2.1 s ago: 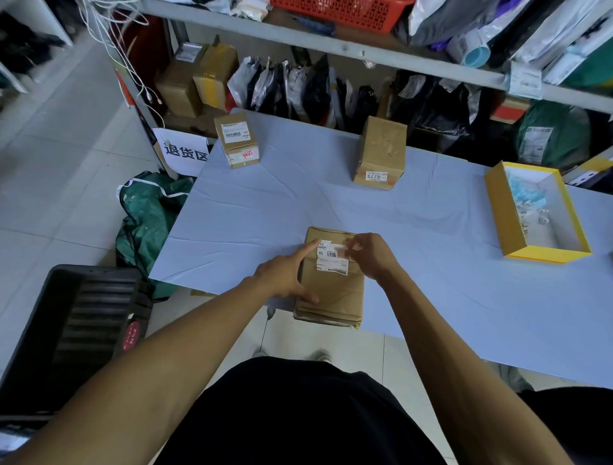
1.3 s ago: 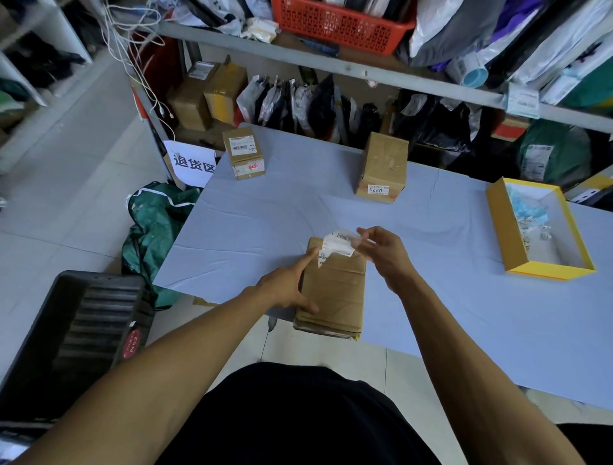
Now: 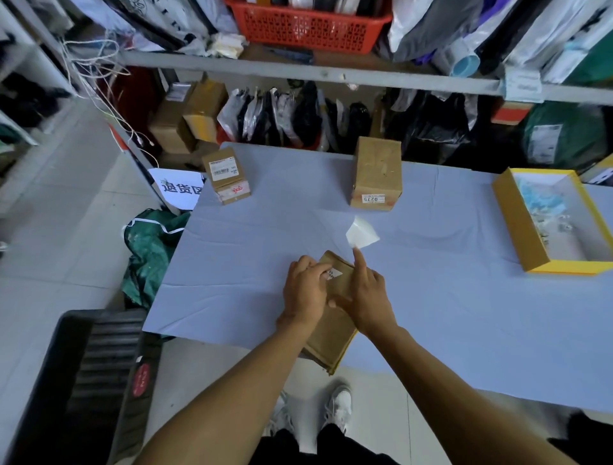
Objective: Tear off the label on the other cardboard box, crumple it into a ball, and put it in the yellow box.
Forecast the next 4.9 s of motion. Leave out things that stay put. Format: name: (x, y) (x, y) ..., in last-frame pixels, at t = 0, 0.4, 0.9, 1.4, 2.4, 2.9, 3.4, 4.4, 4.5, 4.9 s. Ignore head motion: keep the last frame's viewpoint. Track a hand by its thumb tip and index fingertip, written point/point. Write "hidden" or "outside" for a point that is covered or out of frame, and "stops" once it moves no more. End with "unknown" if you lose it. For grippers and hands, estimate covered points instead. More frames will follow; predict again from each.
large brown cardboard box: (330, 316) (340, 309) (337, 310) (335, 306) (338, 303) stops
white shipping label with torn corner: (361, 233) (354, 218) (353, 214) (342, 210) (370, 223) (368, 225) (368, 228) (339, 209) (346, 208) (361, 214)
small white label scrap: (332, 274) (331, 270) (331, 271) (331, 265) (328, 267) (328, 272) (299, 254) (302, 216) (299, 215) (311, 212)
left hand: (324, 272)/(328, 266) (321, 271)/(326, 262) (317, 268)/(325, 265) (320, 258)/(320, 259) (322, 267)/(321, 263) (324, 268)/(321, 271) (300, 273)/(299, 254) (330, 261)/(299, 215) (325, 256)/(296, 214) (337, 270)/(308, 211)
right hand: (327, 300)/(357, 248) (334, 297)/(353, 235) (334, 296)/(353, 230) (337, 293)/(345, 224) (337, 295)/(364, 235) (333, 299)/(361, 238) (331, 301)/(362, 241) (327, 255)/(342, 221) (328, 254)/(349, 219) (333, 273)/(361, 225)

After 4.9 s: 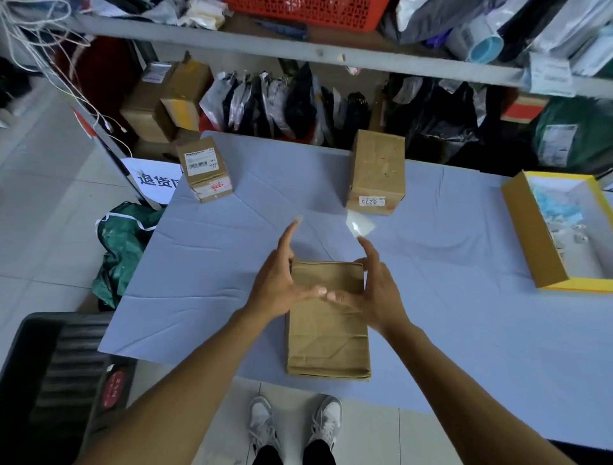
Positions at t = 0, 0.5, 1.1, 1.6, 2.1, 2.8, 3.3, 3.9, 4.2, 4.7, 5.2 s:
large brown cardboard box: (328, 319) (327, 307) (332, 324) stops
white shipping label with torn corner: (359, 223) (351, 237) (334, 239) (322, 224) (322, 214) (344, 229) (341, 211) (332, 209) (340, 222) (318, 211) (327, 216)
small white label scrap: (299, 220) (299, 242) (311, 224) hidden hidden hidden hidden hidden hidden hidden hidden
left hand: (328, 289)/(296, 218) (333, 337)/(298, 245) (308, 228)/(307, 224) (319, 196)/(319, 191) (308, 217)/(285, 213) (338, 221)/(332, 214) (348, 220)/(335, 204) (330, 206)/(330, 204) (339, 225)/(334, 220) (310, 192)/(311, 221) (319, 216)/(303, 233)
right hand: (324, 294)/(358, 236) (321, 335)/(353, 250) (346, 233)/(345, 224) (335, 185)/(340, 170) (338, 184)/(334, 191) (354, 219)/(346, 212) (335, 203)/(337, 203) (336, 213)/(343, 211) (346, 222)/(350, 221) (314, 219)/(327, 216) (343, 209)/(333, 215)

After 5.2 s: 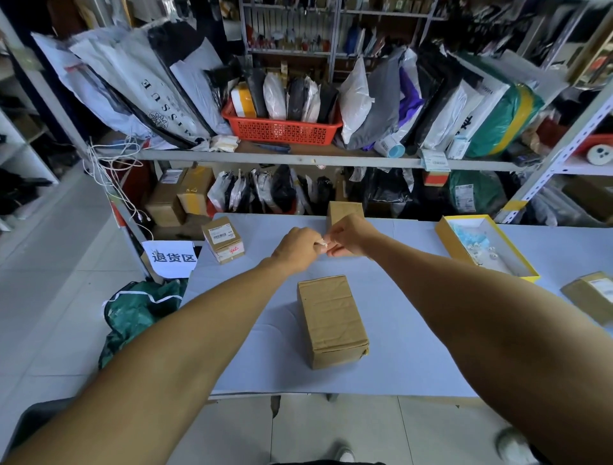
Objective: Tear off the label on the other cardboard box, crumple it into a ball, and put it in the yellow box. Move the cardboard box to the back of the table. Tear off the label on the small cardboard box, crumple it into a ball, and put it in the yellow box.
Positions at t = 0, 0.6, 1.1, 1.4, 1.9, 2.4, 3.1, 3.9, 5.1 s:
large brown cardboard box: (331, 320) (331, 320) (331, 320) (331, 320) (331, 320) (331, 320) (347, 310) (302, 279) (293, 223)
left hand: (319, 246)/(312, 256) (404, 248)/(399, 250) (502, 244)/(494, 241) (497, 236)/(496, 237) (498, 234)/(495, 239) (505, 246)/(493, 228) (344, 308)/(317, 270) (296, 323)/(289, 277) (252, 234)/(243, 209)
right hand: (332, 240)/(327, 244) (464, 262)/(461, 265) (549, 269)/(549, 272) (537, 257)/(533, 261) (530, 246)/(524, 250) (525, 246)/(520, 248) (362, 306)/(366, 276) (315, 318)/(316, 274) (265, 227)/(261, 212)

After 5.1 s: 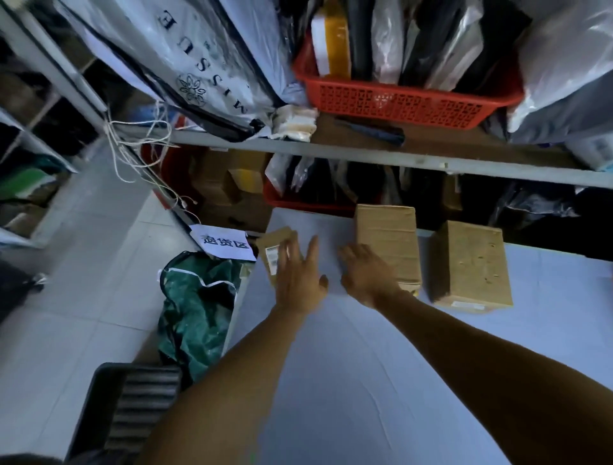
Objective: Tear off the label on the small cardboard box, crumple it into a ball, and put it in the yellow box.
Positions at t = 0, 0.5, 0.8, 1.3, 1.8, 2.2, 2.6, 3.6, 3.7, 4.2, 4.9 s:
small brown cardboard box: (274, 253) (286, 263) (308, 304) (453, 444) (470, 463) (469, 463) (469, 463) (470, 463) (469, 463) (472, 463) outside
white barcode label: (273, 259) (281, 266) (312, 320) outside outside outside outside outside outside outside outside
left hand: (323, 277)/(314, 237) (282, 295)/(270, 258) (314, 358)/(299, 311) outside outside outside outside outside outside outside outside
right hand: (345, 274)/(340, 243) (296, 287)/(287, 256) (332, 354)/(323, 312) outside outside outside outside outside outside outside outside

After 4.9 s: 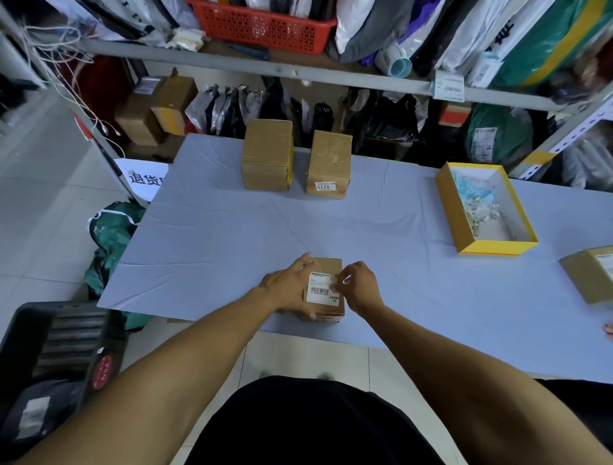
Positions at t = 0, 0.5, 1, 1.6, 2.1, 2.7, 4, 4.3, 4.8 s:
white barcode label: (323, 289) (323, 290) (323, 291) (323, 290) (322, 290) (322, 291) (327, 288) (345, 252) (324, 230)
left hand: (316, 318)/(315, 262) (314, 319)/(314, 263) (314, 319)/(313, 263) (315, 321)/(312, 261) (316, 320)/(312, 260) (315, 320)/(313, 261) (314, 322)/(315, 260) (318, 311)/(311, 247) (321, 286)/(311, 264)
right hand: (332, 283)/(340, 283) (333, 280)/(337, 284) (333, 287)/(336, 278) (331, 278)/(336, 282) (331, 279)/(335, 283) (332, 280)/(336, 285) (338, 275)/(341, 283) (349, 248)/(358, 250) (316, 271)/(332, 236)

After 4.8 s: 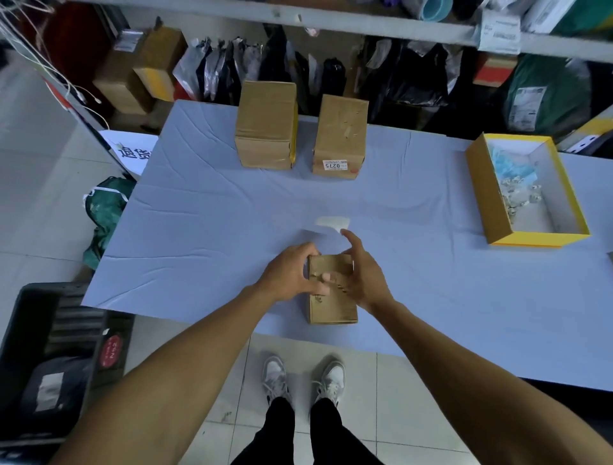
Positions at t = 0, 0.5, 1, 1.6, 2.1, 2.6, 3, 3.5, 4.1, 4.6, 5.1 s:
small brown cardboard box: (331, 289) (329, 292) (328, 292) (331, 306) (331, 306) (331, 306) (331, 306) (331, 306) (331, 306) (331, 306) hidden
white barcode label: (332, 223) (344, 233) (330, 233) (337, 221) (330, 225) (349, 185) (365, 218) (478, 269) (590, 302) (602, 218) outside
left hand: (328, 291)/(317, 261) (337, 305)/(324, 258) (336, 324)/(306, 254) (311, 251)/(308, 266) (325, 214)/(324, 208) (359, 199)/(355, 179) (367, 206)/(364, 201) (481, 267)/(476, 266) (600, 301)/(574, 305) (595, 218)/(583, 224) (612, 171)/outside
right hand: (322, 273)/(342, 230) (333, 305)/(351, 243) (330, 333)/(342, 248) (337, 254)/(342, 226) (349, 206)/(353, 214) (355, 188)/(365, 180) (361, 224)/(373, 215) (484, 269)/(498, 270) (593, 296)/(593, 302) (607, 215)/(597, 228) outside

